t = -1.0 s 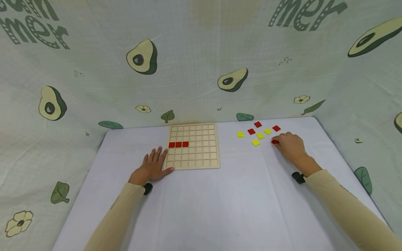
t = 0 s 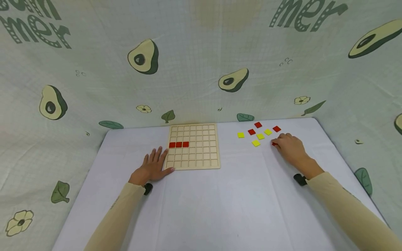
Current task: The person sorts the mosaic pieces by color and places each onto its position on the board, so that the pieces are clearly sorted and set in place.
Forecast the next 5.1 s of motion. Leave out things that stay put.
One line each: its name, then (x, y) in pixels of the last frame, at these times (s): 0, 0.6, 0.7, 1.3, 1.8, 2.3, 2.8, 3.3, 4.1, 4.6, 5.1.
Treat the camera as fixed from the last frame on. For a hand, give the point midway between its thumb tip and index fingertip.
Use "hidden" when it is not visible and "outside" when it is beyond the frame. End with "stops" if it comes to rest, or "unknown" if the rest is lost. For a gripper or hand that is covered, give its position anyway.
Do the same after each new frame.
red square tile: (274, 144) (267, 141) (264, 140) (242, 138) (227, 140) (216, 142) (209, 144) (200, 143) (192, 143) stops
right hand: (279, 146) (271, 143) (268, 142) (246, 140) (228, 140) (216, 143) (209, 145) (200, 144) (191, 145) stops

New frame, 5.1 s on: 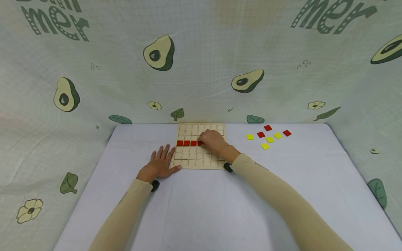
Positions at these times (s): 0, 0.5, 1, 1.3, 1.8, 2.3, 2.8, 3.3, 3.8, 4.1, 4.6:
right hand: (201, 145) (200, 145) (202, 148) (204, 149) (225, 144) (254, 138) (268, 135) (264, 137) stops

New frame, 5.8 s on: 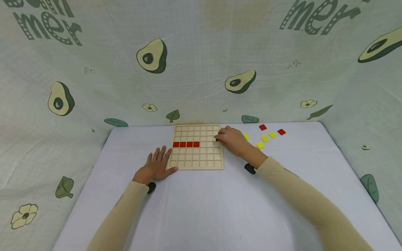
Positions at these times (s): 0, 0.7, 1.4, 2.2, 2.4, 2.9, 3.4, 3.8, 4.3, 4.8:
red square tile: (218, 140) (205, 144) stops
right hand: (219, 141) (205, 146) (203, 146) (202, 146) (203, 147) (209, 148) (231, 145) (251, 142) (276, 137) (286, 134)

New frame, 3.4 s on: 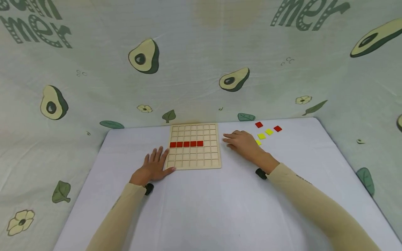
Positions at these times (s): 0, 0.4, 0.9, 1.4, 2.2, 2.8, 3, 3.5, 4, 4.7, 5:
red square tile: (278, 128) (278, 128) (278, 128) (278, 128) (278, 129) (276, 128) (276, 128) (277, 130) (272, 125) (236, 131) (225, 136)
right hand: (227, 144) (247, 140) (272, 134) (282, 131) (281, 130) (280, 129) (280, 130) (281, 131) (276, 127) (238, 133) (226, 138)

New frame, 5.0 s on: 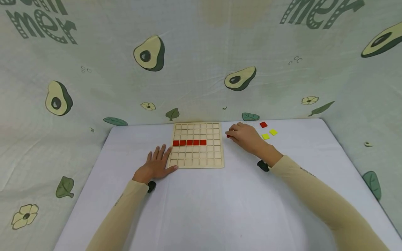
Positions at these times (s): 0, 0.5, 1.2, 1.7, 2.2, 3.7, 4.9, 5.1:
red square tile: (229, 136) (216, 141) (210, 142) stops
right hand: (230, 137) (216, 142) (210, 144) (210, 144) (210, 144) (256, 130) (265, 126) (264, 126)

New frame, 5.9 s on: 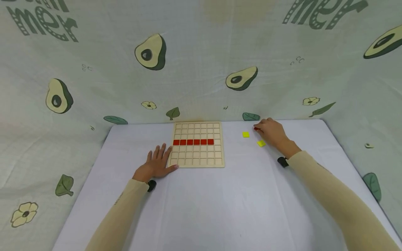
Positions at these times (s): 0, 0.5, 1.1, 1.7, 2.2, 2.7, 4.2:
red square tile: (257, 129) (246, 134) (228, 142) (218, 143) stops
right hand: (259, 129) (249, 135) (229, 144) (220, 144) (217, 145) (218, 144) (239, 145)

